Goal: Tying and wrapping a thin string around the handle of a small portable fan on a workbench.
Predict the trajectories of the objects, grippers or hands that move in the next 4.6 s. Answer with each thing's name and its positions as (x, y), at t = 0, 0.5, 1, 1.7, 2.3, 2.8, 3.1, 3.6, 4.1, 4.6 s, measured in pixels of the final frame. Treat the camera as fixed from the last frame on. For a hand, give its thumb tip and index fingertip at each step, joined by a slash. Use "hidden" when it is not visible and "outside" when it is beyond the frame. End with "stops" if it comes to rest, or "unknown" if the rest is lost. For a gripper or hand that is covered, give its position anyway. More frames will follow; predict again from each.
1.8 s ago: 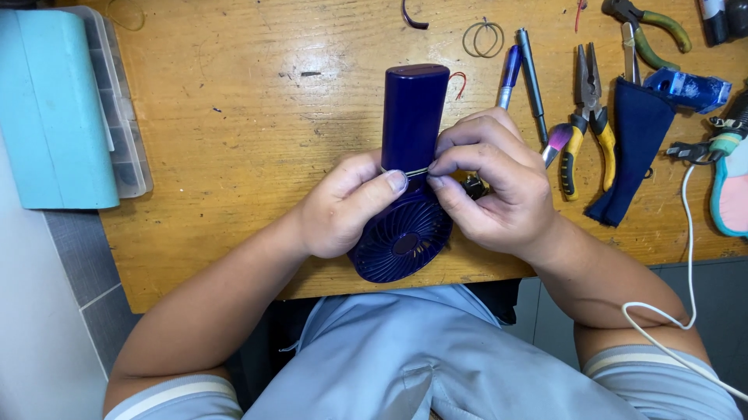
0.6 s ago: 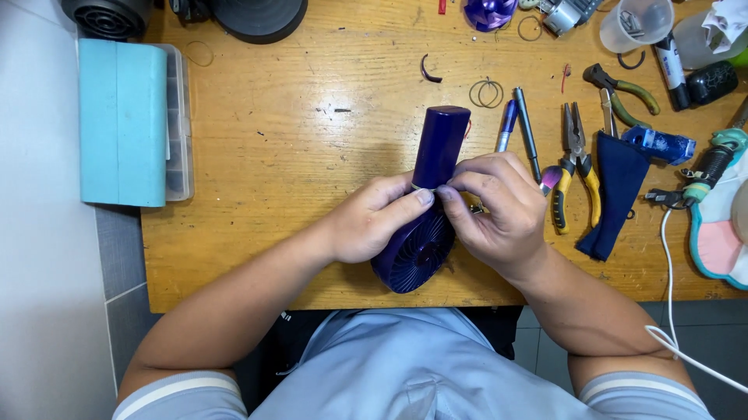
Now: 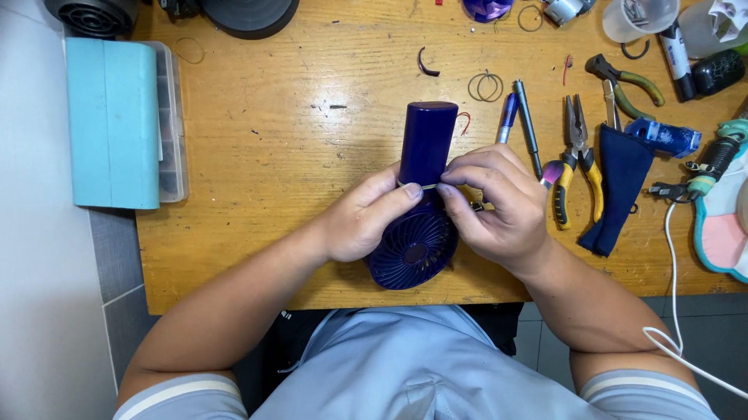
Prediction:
purple portable fan: (421, 196) (420, 197) (415, 199) (412, 201) (401, 193) (381, 156) (376, 147) (379, 165) (380, 217) (390, 214)
thin yellowish rubber band: (427, 187) (426, 189) (425, 183) (419, 189) (406, 178) (376, 131) (366, 121) (376, 147) (384, 197) (395, 202)
thin yellowish rubber band: (490, 87) (490, 87) (490, 87) (490, 87) (490, 87) (490, 87) (490, 87) (490, 87) (484, 93) (459, 122)
left hand: (419, 189)/(448, 172) (423, 190)/(446, 186) (417, 179)/(444, 185) (412, 186)/(430, 185) (404, 167)/(432, 169) (364, 116)/(388, 115) (350, 110)/(377, 95) (359, 114)/(392, 119) (379, 154)/(422, 154) (398, 163)/(421, 166)
right hand: (442, 178)/(443, 178) (443, 183)/(443, 183) (445, 180)/(443, 176) (436, 188)/(436, 188) (498, 133)/(490, 116) (501, 110)/(496, 92) (468, 149)/(462, 122) (530, 84)/(529, 68) (492, 86)/(495, 90) (475, 121)/(470, 120)

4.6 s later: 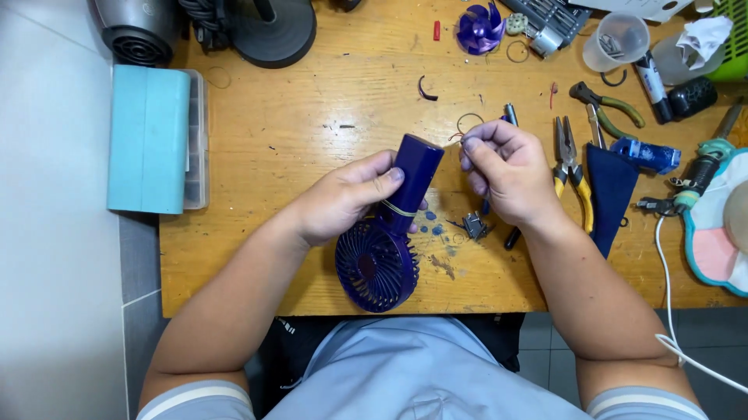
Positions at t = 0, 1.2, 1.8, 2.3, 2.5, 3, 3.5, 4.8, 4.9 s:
purple portable fan: (394, 220) (342, 199) (348, 189) (350, 191) (351, 192) (340, 168) (407, 197) (375, 240) (378, 243)
thin yellowish rubber band: (399, 210) hidden hidden hidden hidden hidden hidden (386, 236) (389, 242)
thin yellowish rubber band: (457, 141) (455, 182) (423, 203) (423, 213) (428, 206) (425, 180) (436, 199) (421, 188) (427, 197)
left hand: (401, 174)/(423, 178) (395, 219)/(409, 154) (393, 193)/(419, 162) (401, 193)/(419, 185) (402, 192)/(416, 184) (398, 168)/(416, 144) (438, 207)/(456, 173) (419, 201)/(425, 198) (424, 210)/(434, 202)
right hand: (471, 141)/(467, 140) (436, 215)/(436, 159) (413, 229)/(416, 188) (416, 226)/(420, 191) (415, 223)/(421, 187) (433, 201)/(420, 208) (461, 246)/(465, 248) (470, 215)/(504, 233) (467, 210)/(498, 229)

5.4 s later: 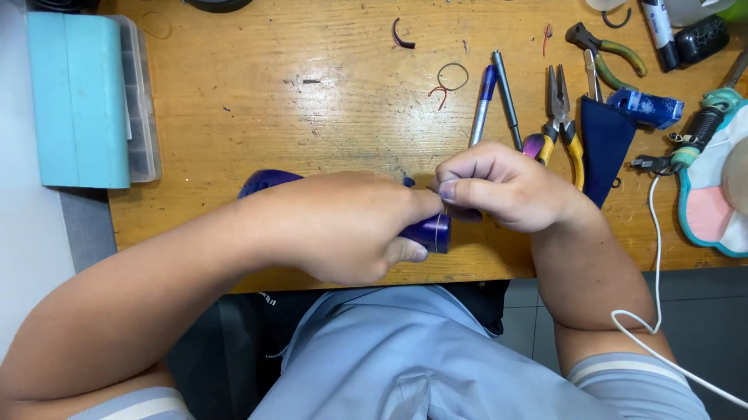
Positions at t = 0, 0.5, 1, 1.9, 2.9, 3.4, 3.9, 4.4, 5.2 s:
purple portable fan: (345, 216) (323, 181) (385, 147) (384, 218) (321, 189) (373, 209) (373, 221) (382, 231) (313, 209)
thin yellowish rubber band: (438, 228) (439, 180) (423, 135) (436, 195) (429, 179) (414, 176) (403, 170) (416, 221) (423, 225)
left hand: (420, 257)/(412, 236) (409, 178)/(409, 172) (425, 158)/(428, 145) (420, 213)/(444, 196) (394, 185)/(401, 173) (418, 198)/(429, 183) (398, 191)/(422, 167) (402, 239)/(436, 197) (385, 220)/(411, 208)
right hand: (440, 189)/(477, 209) (451, 184)/(452, 197) (457, 171)/(445, 176) (506, 176)/(516, 204) (437, 219)/(427, 210) (460, 213)/(455, 220) (492, 179)/(465, 153) (558, 176)/(529, 133) (552, 285)/(531, 183)

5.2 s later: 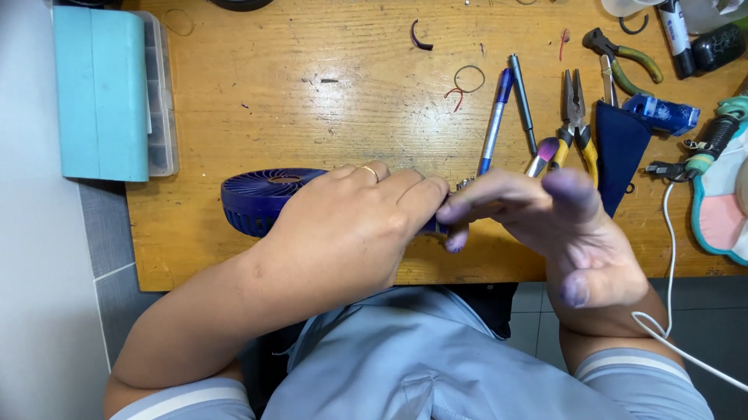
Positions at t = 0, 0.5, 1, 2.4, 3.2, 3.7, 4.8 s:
purple portable fan: (327, 205) (331, 206) (352, 192) (351, 183) (355, 175) (348, 156) (365, 150)
thin yellowish rubber band: (441, 222) (459, 225) (435, 187) (417, 172) (410, 168) (408, 158) (403, 174)
left hand: (398, 218)/(424, 207) (442, 199)/(433, 196) (403, 204)/(437, 154) (389, 187)/(426, 123) (391, 181)/(424, 117) (372, 171)/(413, 98) (389, 157)/(415, 112)
right hand: (569, 284)/(552, 180) (504, 286)/(485, 290) (463, 247)/(458, 247) (432, 271)/(431, 259) (399, 255)/(413, 264) (435, 229)/(453, 204) (487, 233)/(526, 190)

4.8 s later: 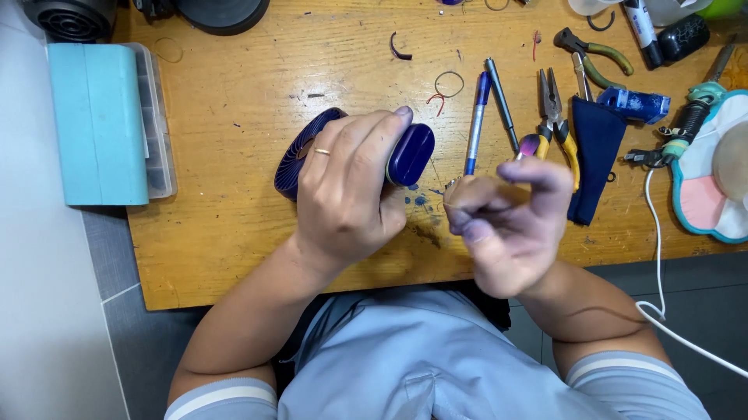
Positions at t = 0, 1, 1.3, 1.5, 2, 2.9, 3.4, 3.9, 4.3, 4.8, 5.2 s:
purple portable fan: (354, 155) (356, 171) (362, 179) (365, 182) (367, 183) (373, 190) (371, 188) (363, 191) (363, 200) (362, 196) (370, 196)
thin yellowish rubber band: (392, 175) (428, 165) (429, 185) (433, 188) (440, 193) (432, 200) (433, 199) (449, 210) (453, 231) (454, 221) (447, 210)
left hand: (378, 160)/(398, 116) (408, 173)/(423, 170) (426, 222)/(411, 150) (419, 204)/(419, 163) (409, 197)/(427, 168) (422, 224)/(436, 161) (427, 217)/(441, 169) (418, 207)/(453, 190) (421, 217)/(449, 206) (406, 204)/(446, 197) (420, 204)/(445, 185)
right hand: (474, 226)/(507, 183) (439, 190)/(510, 117) (443, 206)/(489, 148) (451, 207)/(494, 138) (433, 214)/(493, 143) (435, 212)/(477, 195) (438, 212)/(488, 174) (487, 267)/(468, 270) (505, 286)/(470, 293) (477, 290)/(456, 262) (476, 293)/(453, 250)

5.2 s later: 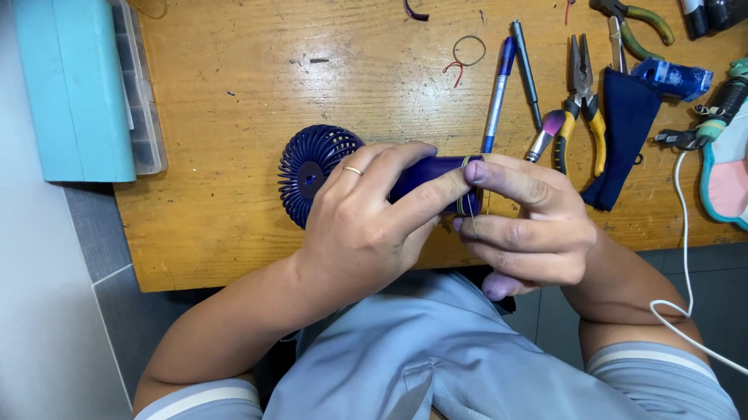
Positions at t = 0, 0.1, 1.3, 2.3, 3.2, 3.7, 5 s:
purple portable fan: (381, 182) (386, 180) (411, 159) (413, 197) (386, 199) (395, 189) (402, 183)
thin yellowish rubber band: hidden hidden (392, 181) (413, 190) (386, 185) (393, 167) (407, 166)
thin yellowish rubber band: (466, 198) (463, 196) (434, 140) (426, 126) (378, 113) (388, 94) (422, 89)
thin dark rubber band: (469, 50) (469, 50) (469, 50) (469, 50) (469, 50) (472, 66) (488, 82)
left hand: (436, 191)/(466, 171) (437, 191)/(464, 165) (451, 174)/(425, 106) (404, 119)/(443, 109) (409, 116)/(406, 150) (388, 105)/(417, 113) (400, 128)/(424, 101)
right hand: (497, 293)/(469, 242) (485, 284)/(461, 230) (526, 133)/(561, 110) (450, 126)/(444, 109) (482, 55)/(479, 21) (483, 51)/(483, 57) (496, 101)/(486, 66)

